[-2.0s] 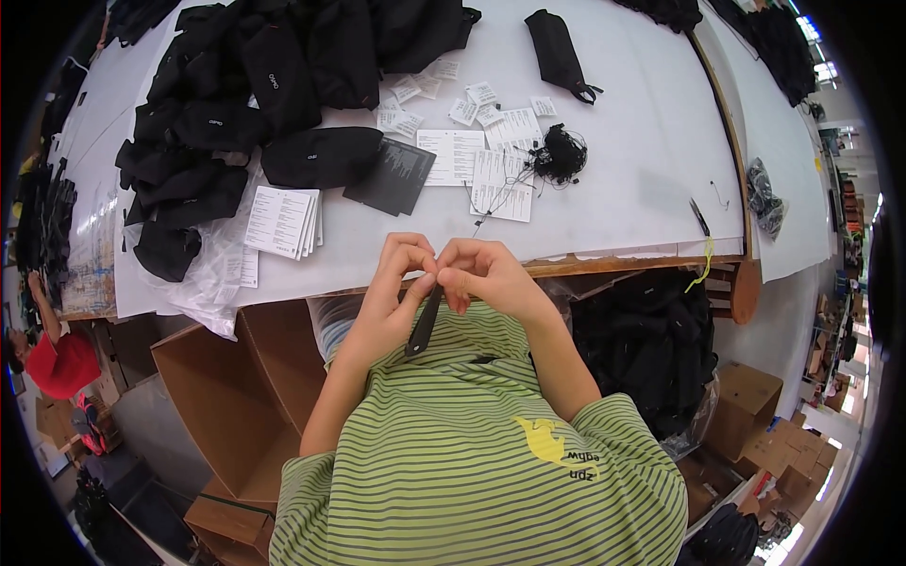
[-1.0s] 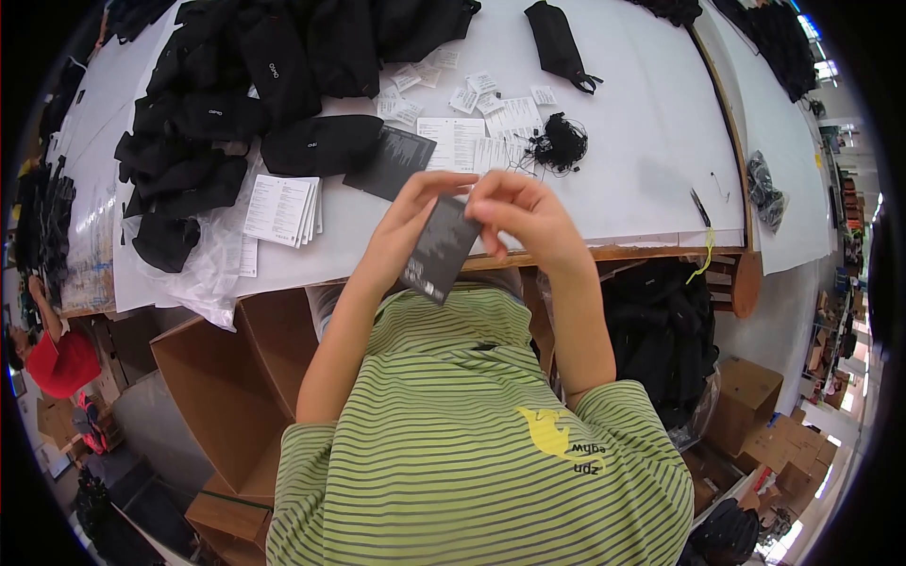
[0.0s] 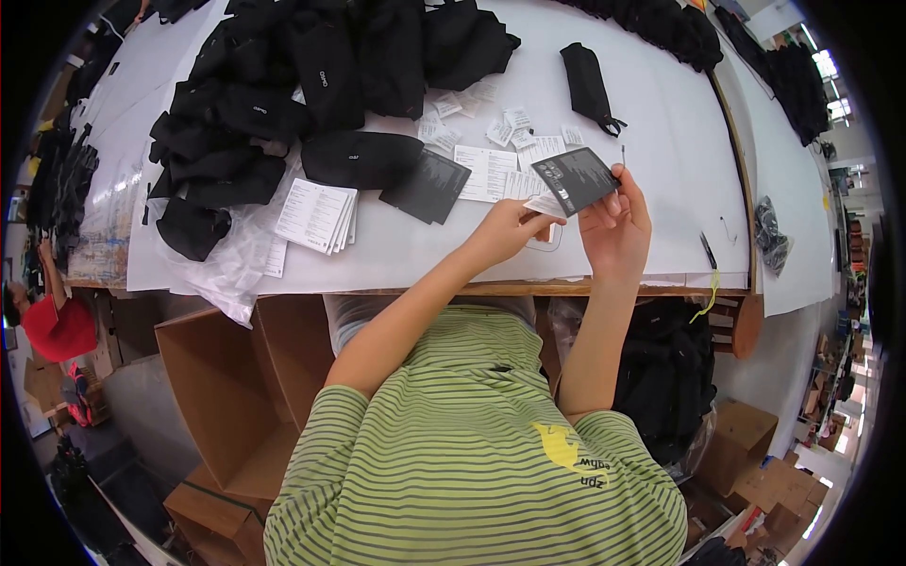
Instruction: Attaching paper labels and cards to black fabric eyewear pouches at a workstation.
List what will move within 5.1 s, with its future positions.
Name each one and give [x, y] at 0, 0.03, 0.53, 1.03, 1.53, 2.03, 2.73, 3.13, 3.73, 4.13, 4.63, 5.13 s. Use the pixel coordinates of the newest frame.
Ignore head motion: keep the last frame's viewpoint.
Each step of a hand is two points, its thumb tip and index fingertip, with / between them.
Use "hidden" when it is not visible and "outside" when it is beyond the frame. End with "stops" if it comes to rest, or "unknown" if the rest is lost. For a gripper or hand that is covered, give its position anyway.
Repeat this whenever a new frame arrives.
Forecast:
black and white hang tag cards with string: [575, 181] [581, 181] [648, 186] [610, 196] [475, 240] [460, 267] [479, 272] [475, 280] [476, 282] [470, 292] stops
black fabric zip pouch: [392, 64] [392, 64] [392, 64] [388, 54] [451, 171] [439, 189] [442, 188] [442, 191] stops
left hand: [555, 223]/[559, 210] [553, 219]/[560, 212] [481, 162]/[501, 148] [404, 112]/[406, 99] [449, 216]/[433, 223] [448, 246]/[444, 237] [456, 258]/[457, 263] [461, 265]/[455, 274] [461, 264]/[454, 272] [464, 278]/[453, 278] [453, 256]/[451, 260] [452, 267]/[445, 268]
right hand: [626, 175]/[614, 171] [632, 175]/[620, 171] [687, 200]/[679, 194] [656, 199]/[646, 195] [479, 218]/[481, 218] [459, 251]/[457, 240] [490, 237]/[494, 238] [471, 256]/[472, 257] [470, 256]/[471, 258] [472, 271]/[475, 276] [477, 241]/[474, 250] [468, 250]/[468, 254]

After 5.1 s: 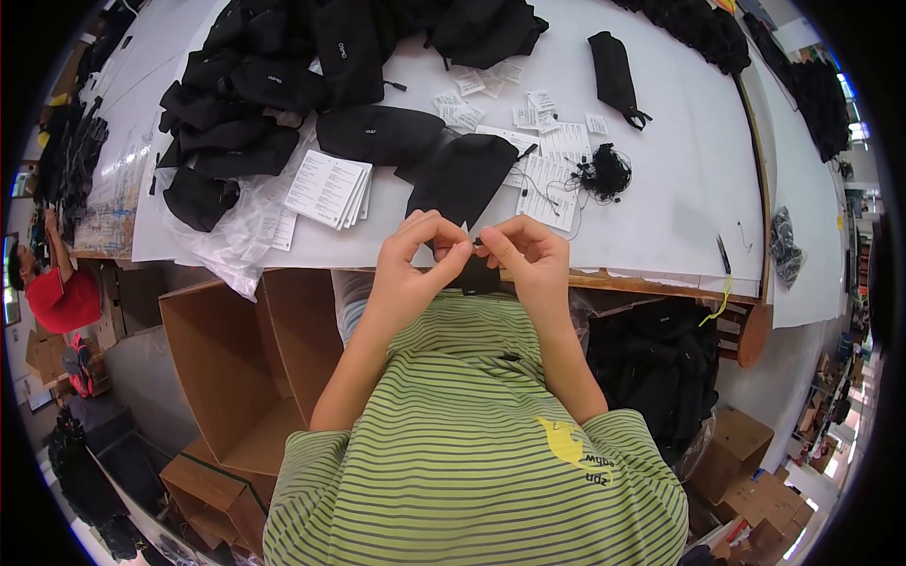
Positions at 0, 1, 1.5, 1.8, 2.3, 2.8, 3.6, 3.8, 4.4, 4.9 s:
black and white hang tag cards with string: [477, 276] [478, 272] [479, 274] [483, 273] [488, 264] [544, 214] [547, 239] [559, 227] [572, 201] [580, 207]
black fabric zip pouch: [462, 177] [462, 176] [462, 177] [462, 175] [473, 168] [479, 190] [492, 182] [502, 185] [502, 214] [474, 248]
left hand: [466, 251]/[459, 251] [466, 245]/[458, 250] [473, 248]/[469, 249] [472, 252]/[466, 252] [484, 231]/[486, 226] [473, 203]/[510, 190] [464, 189]/[476, 174] [473, 185]/[490, 169] [487, 223]/[495, 210] [470, 280]/[468, 260]
right hand: [484, 234]/[484, 238] [483, 235]/[486, 236] [490, 230]/[491, 237] [489, 231]/[491, 241] [507, 220]/[508, 229] [561, 244]/[556, 256] [588, 231]/[582, 247] [594, 230]/[587, 246] [569, 234]/[584, 213] [515, 246]/[520, 230]

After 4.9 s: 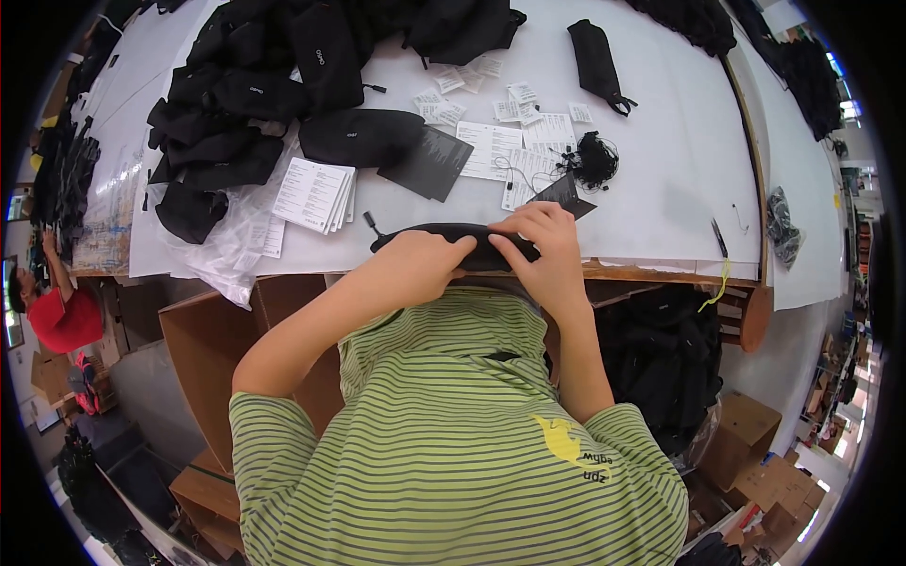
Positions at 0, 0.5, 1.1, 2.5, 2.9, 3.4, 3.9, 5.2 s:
black and white hang tag cards with string: [565, 197] [568, 222] [641, 256] [469, 235] [470, 248] [455, 234] hidden hidden
black fabric zip pouch: [460, 245] [460, 243] [454, 241] [452, 242] [450, 234] [449, 242] [455, 241] [444, 211]
left hand: [459, 277]/[455, 257] [452, 273]/[438, 260] [445, 257]/[439, 243] [457, 263]/[450, 223] [458, 258]/[462, 235] [467, 263]/[455, 193] [444, 237]/[441, 227] [404, 242]/[371, 197]
right hand: [501, 240]/[505, 224] [583, 247]/[567, 212] [640, 249]/[640, 247] [485, 251]/[495, 248] [484, 259]/[489, 244] [489, 246]/[490, 239] [477, 264]/[484, 249] [483, 246]/[480, 229]

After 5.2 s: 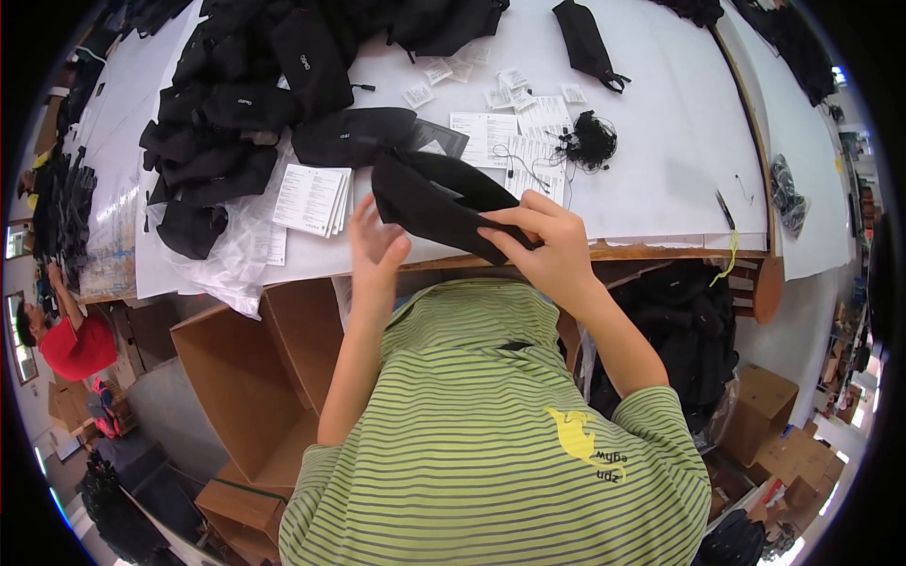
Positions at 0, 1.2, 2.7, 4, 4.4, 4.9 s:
black fabric zip pouch: [446, 202] [441, 227] [449, 243] [441, 222] [445, 226] [433, 224]
left hand: [408, 237]/[372, 194] [433, 200]/[443, 192] [464, 234]/[457, 209] [455, 229]/[444, 212] [456, 232]/[442, 214] [446, 224]/[435, 209]
right hand: [488, 235]/[485, 218] [476, 239]/[487, 231] [501, 205]/[516, 194] [498, 216]/[500, 211] [502, 220]/[504, 213] [534, 195]/[529, 190]

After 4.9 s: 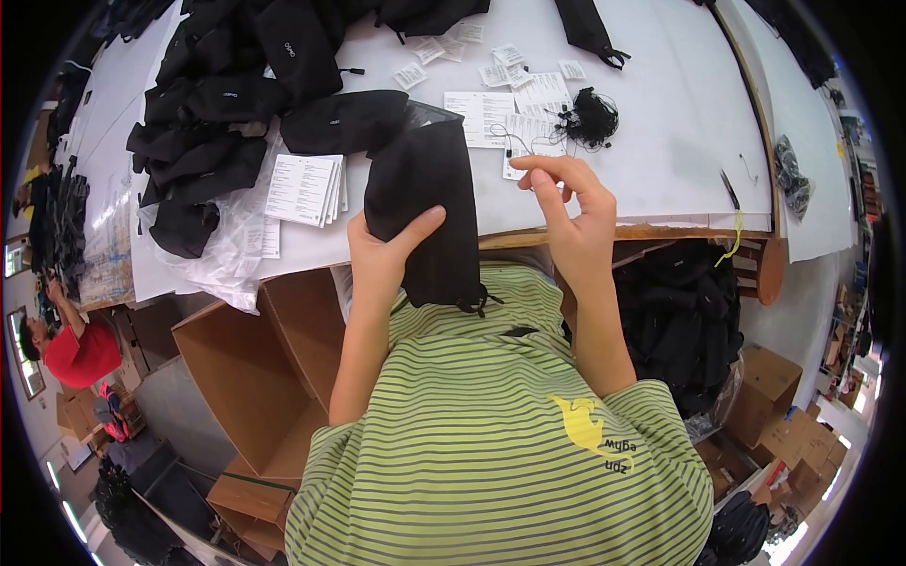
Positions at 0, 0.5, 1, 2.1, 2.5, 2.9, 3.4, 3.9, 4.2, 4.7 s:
black fabric zip pouch: [426, 212] [435, 179] [438, 178] [576, 14] stops
black and white hang tag cards: hidden hidden hidden [306, 192] [300, 188] [280, 187] [297, 203] [378, 204] [392, 215] [397, 219]
thin black tag string: hidden hidden hidden hidden hidden [555, 131] [622, 51] [495, 125] [426, 205] [428, 191]
left hand: [440, 210]/[429, 195] [364, 179]/[401, 156] [367, 184]/[377, 154] [306, 205]/[271, 180] [292, 195]/[267, 187] [263, 193]/[258, 190] [326, 198]/[301, 179] [396, 196]/[367, 171] [409, 208]/[393, 191] [413, 213]/[408, 189]
right hand: [532, 176]/[526, 172] [486, 223]/[495, 206] [498, 211]/[497, 185] [598, 28]/[611, 35] [577, 58]/[592, 47] [552, 117]/[558, 114] [642, 38]/[648, 41] [506, 128]/[508, 125] [435, 195]/[441, 189] [434, 194]/[443, 186]

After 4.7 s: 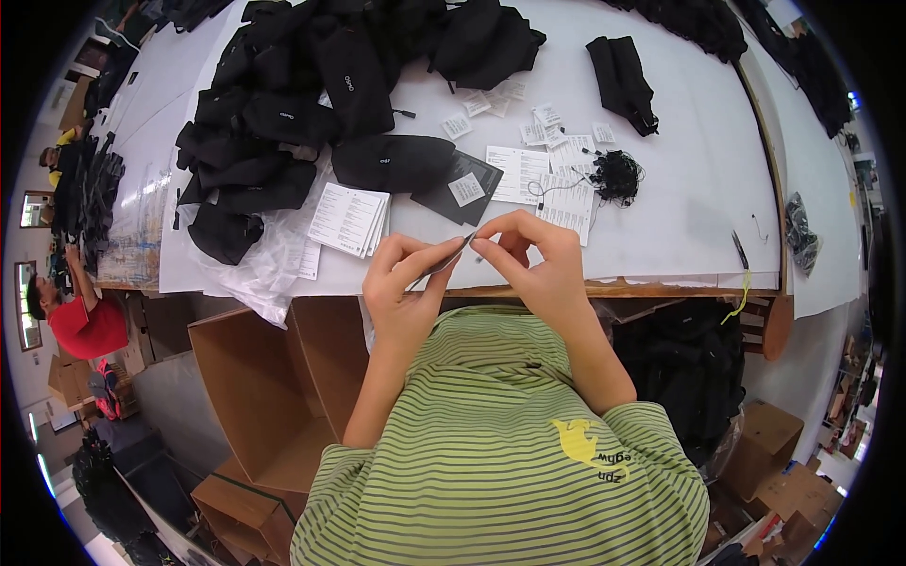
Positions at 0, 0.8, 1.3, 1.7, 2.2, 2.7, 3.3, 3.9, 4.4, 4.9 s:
black fabric zip pouch with white logo: [354, 82] [354, 82] [354, 82] [363, 82] [470, 151] [493, 181] [483, 189] stops
black and white hang tag cards: [440, 262] [461, 311] [468, 297] [476, 279] [527, 222] [530, 271] [493, 283] [503, 272] [500, 273] [479, 278]
thin black tag string: [471, 241] [477, 281] [467, 240] [500, 258] [538, 216] [528, 228] [515, 245] [506, 252] [497, 254] [491, 271]
left hand: [454, 258]/[454, 236] [465, 284]/[466, 283] [452, 228]/[450, 232] [370, 30]/[346, 19] [477, 164]/[458, 156] [498, 241]/[501, 231] [497, 257]/[495, 252] [497, 264]/[492, 262] [491, 263]/[484, 264] [486, 280]/[482, 276]
right hand: [477, 244]/[484, 238] [476, 297]/[487, 280] [477, 262]/[486, 266] [504, 274]/[514, 279] [533, 235]/[540, 237] [518, 250]/[522, 241] [534, 239]/[532, 238] [514, 244]/[512, 245] [505, 250]/[507, 249] [496, 267]/[502, 269]

